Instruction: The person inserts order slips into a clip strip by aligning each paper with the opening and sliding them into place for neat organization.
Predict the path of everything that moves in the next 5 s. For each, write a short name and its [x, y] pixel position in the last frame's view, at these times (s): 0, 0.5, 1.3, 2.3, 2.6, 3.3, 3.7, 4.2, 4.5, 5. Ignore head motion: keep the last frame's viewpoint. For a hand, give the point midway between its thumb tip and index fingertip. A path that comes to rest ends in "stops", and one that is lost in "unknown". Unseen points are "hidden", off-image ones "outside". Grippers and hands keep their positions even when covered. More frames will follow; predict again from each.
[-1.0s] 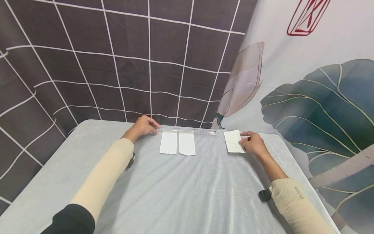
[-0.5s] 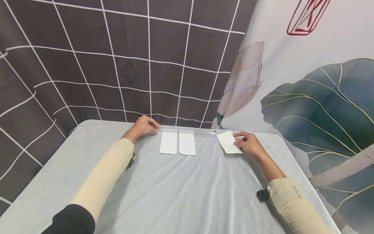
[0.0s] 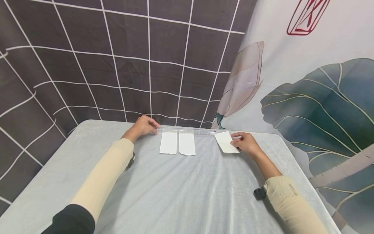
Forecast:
white paper order slip: [226, 142] [222, 143] [217, 143] [209, 143] [206, 143] stops
right hand: [234, 140] [230, 140] [223, 140] [216, 140] [213, 139] [217, 136] [219, 131] [216, 133] stops

